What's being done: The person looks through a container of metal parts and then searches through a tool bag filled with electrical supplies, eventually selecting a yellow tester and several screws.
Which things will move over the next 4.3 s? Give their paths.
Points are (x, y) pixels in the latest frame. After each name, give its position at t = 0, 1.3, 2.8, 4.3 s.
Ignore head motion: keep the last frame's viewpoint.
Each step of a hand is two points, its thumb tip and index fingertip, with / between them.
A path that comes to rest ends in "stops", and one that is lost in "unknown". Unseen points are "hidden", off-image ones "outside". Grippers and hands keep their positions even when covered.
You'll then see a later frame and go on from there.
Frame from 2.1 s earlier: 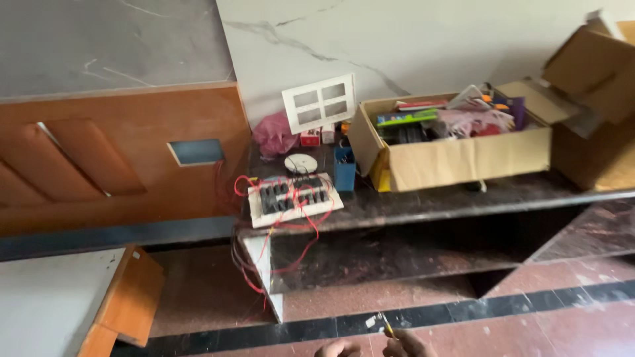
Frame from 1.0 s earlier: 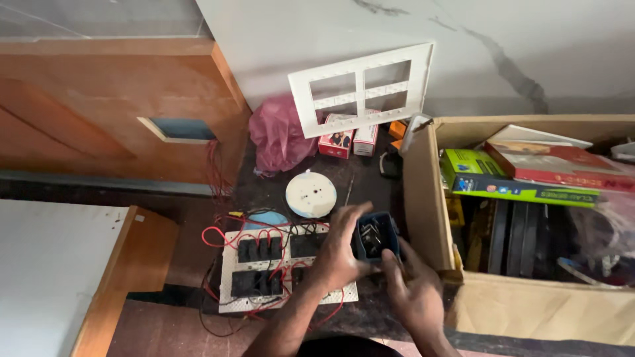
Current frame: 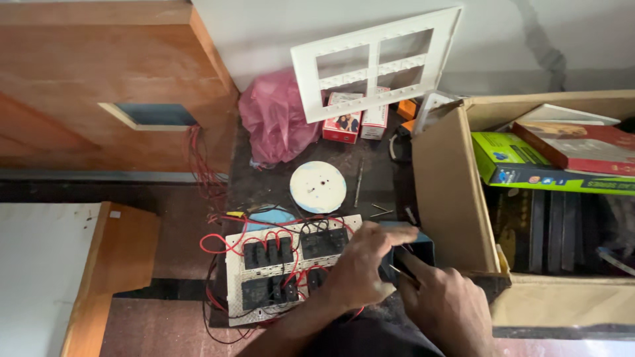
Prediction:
yellow tester screwdriver: (413, 282) (461, 267) (436, 251) outside
small blue container of metal parts: (409, 256) (403, 235) (401, 235) hidden
left hand: (394, 283)/(412, 235) (404, 268)/(402, 207) (398, 265)/(401, 207) outside
right hand: (405, 277)/(404, 259) (431, 251)/(435, 236) (417, 246)/(427, 240) outside

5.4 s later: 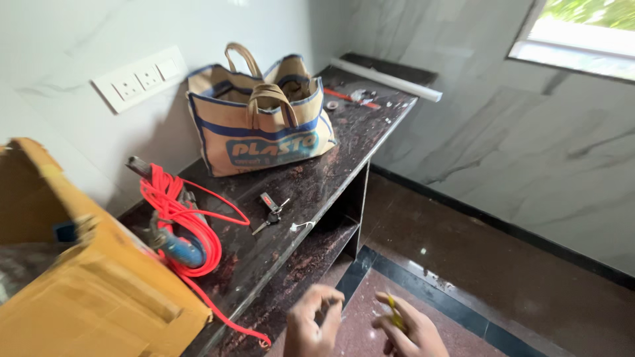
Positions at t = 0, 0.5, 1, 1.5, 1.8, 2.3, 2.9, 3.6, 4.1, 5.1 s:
yellow tester screwdriver: (396, 315) (349, 171) (287, 84) (309, 107) (319, 108) (351, 142) (303, 136) (265, 120) (266, 125) (259, 134)
beige tool bag with blue trim: (260, 121) (260, 121) (254, 117) (275, 133) (284, 139) (293, 141) (288, 126) (272, 115) (266, 111) (264, 109)
small clear plastic packet with green print: hidden hidden hidden (275, 167) (275, 167) (275, 167) (275, 167) (290, 134) (300, 113) (265, 100)
coil of yellow wire: hidden hidden (251, 164) (251, 164) (251, 164) (251, 164) (251, 164) (251, 164) (251, 164) (267, 174)
left hand: (336, 305)/(339, 300) (273, 155)/(266, 145) (236, 130)/(233, 121) (276, 163)/(268, 156) (303, 157)/(299, 156) (287, 126)/(278, 136) (288, 138)/(271, 119) (251, 124)/(257, 137) (245, 125)/(257, 143) (248, 130)/(258, 143)
right hand: (384, 322)/(380, 299) (341, 177)/(338, 174) (288, 86)/(280, 80) (312, 110)/(313, 115) (320, 113)/(313, 116) (352, 145)/(344, 150) (306, 138)/(297, 139) (295, 184)/(282, 187) (307, 112)/(302, 120) (276, 170)/(270, 176)

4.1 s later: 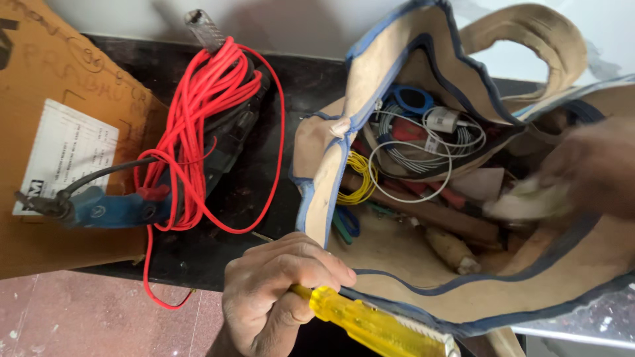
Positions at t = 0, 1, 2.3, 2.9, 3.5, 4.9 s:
yellow tester screwdriver: (362, 320) (321, 322) (390, 188) (369, 203) (362, 173) (333, 187)
beige tool bag with blue trim: (461, 188) (467, 174) (445, 153) (423, 130) (433, 153) (380, 179)
small clear plastic packet with green print: (528, 201) (483, 187) stops
coil of yellow wire: (357, 178) (364, 208) hidden hidden (415, 258) (415, 258)
left hand: (301, 306)/(326, 284) (287, 329)/(323, 288) (328, 202)/(321, 199) (308, 202)/(312, 200) (303, 178)/(303, 193) (263, 217)/(288, 221)
right hand: (544, 201)/(519, 190) (387, 205)/(373, 199) (363, 257)/(351, 241) (389, 268)/(375, 259) (316, 181)/(305, 170) (324, 213)/(326, 204)

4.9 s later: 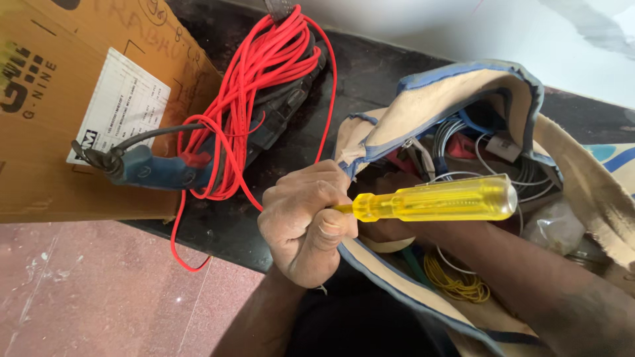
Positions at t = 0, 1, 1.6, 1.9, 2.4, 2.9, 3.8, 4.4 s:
yellow tester screwdriver: (417, 203) (421, 204) (414, 198) (400, 191) (399, 187) (394, 187) (386, 202) (380, 236)
beige tool bag with blue trim: (481, 208) (462, 214) (471, 217) (461, 216) (470, 223) (471, 223) (455, 222) (461, 231)
left hand: (341, 226)/(349, 224) (342, 222)/(351, 227) (337, 218)/(349, 221) (324, 218)/(343, 218) (322, 215)/(342, 199) (323, 211)/(344, 206) (311, 221)/(331, 216) (309, 264)/(324, 259)
right hand: (365, 211)/(366, 200) (363, 214)/(364, 204) (367, 211)/(368, 199) (363, 211)/(363, 200) (368, 207)/(369, 195) (370, 205)/(371, 192) (364, 200)/(364, 187) (367, 201)/(367, 188)

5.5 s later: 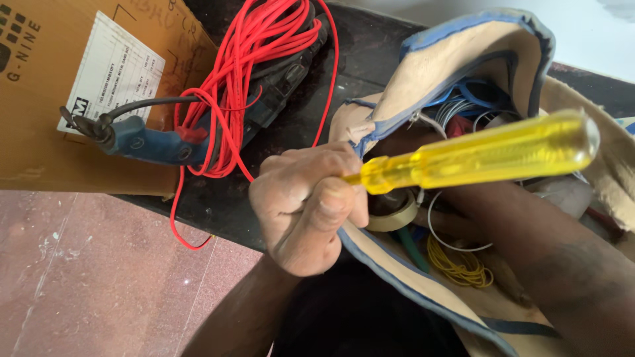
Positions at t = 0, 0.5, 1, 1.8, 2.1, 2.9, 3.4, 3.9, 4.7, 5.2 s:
yellow tester screwdriver: (446, 164) (424, 171) (434, 172) (421, 176) (419, 176) (426, 173) (428, 169) (427, 164) (415, 136) (416, 162)
beige tool bag with blue trim: (481, 188) (479, 191) (478, 191) (474, 188) (475, 190) (477, 189) (477, 193) (481, 198) (478, 194) (485, 207)
left hand: (336, 194)/(359, 186) (328, 200)/(355, 180) (332, 204)/(355, 179) (321, 204)/(352, 195) (321, 204)/(351, 195) (317, 205)/(344, 224) (318, 205)/(347, 223) (314, 203)/(350, 217) (312, 178)/(348, 201) (299, 172)/(333, 157)
right hand: (371, 181)/(371, 168) (373, 178)/(374, 163) (373, 176)/(374, 162) (372, 175)/(373, 160) (369, 173)/(370, 159) (365, 177)/(367, 162) (366, 178)/(368, 162) (366, 181)/(368, 165) (373, 172)/(376, 156) (421, 202)/(426, 201)

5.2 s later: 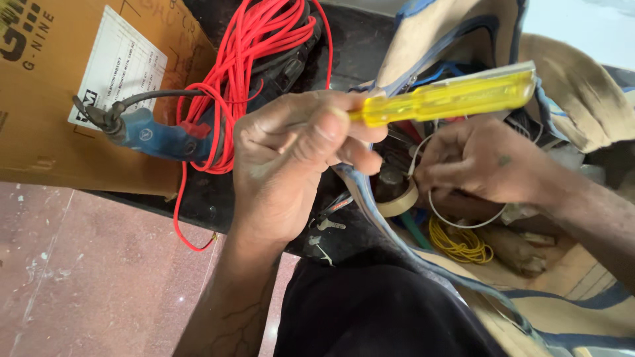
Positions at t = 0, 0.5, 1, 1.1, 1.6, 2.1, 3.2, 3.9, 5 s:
yellow tester screwdriver: (432, 101) (308, 241) hidden hidden hidden hidden (332, 200) hidden hidden
beige tool bag with blue trim: (491, 174) (491, 174) (470, 157) (469, 159) (470, 159) (464, 158) (465, 151) (471, 159) (524, 137)
roll of masking tape: (394, 194) (391, 195) (391, 186) (392, 178) hidden hidden (479, 72) stops
hammer with wooden handle: (393, 183) hidden hidden hidden hidden (390, 181) (483, 108) stops
green-handled pliers: (415, 229) (415, 229) (415, 229) (415, 229) (415, 229) (428, 224) (446, 151) stops
left hand: (323, 119)/(350, 111) (290, 141)/(312, 121) (366, 200)/(347, 145) (365, 206)/(346, 149) (370, 203)/(353, 149) (353, 206)/(347, 156) (375, 189)/(366, 144) (390, 183)/(379, 136) (450, 191)/(480, 155)
right hand: (424, 176)/(429, 175) (403, 199)/(388, 183) (402, 204)/(393, 180) (394, 195)/(392, 171) (401, 181)/(386, 167) (398, 205)/(395, 173) (396, 217)/(392, 216) (397, 214)/(392, 201) (459, 185)/(457, 174)

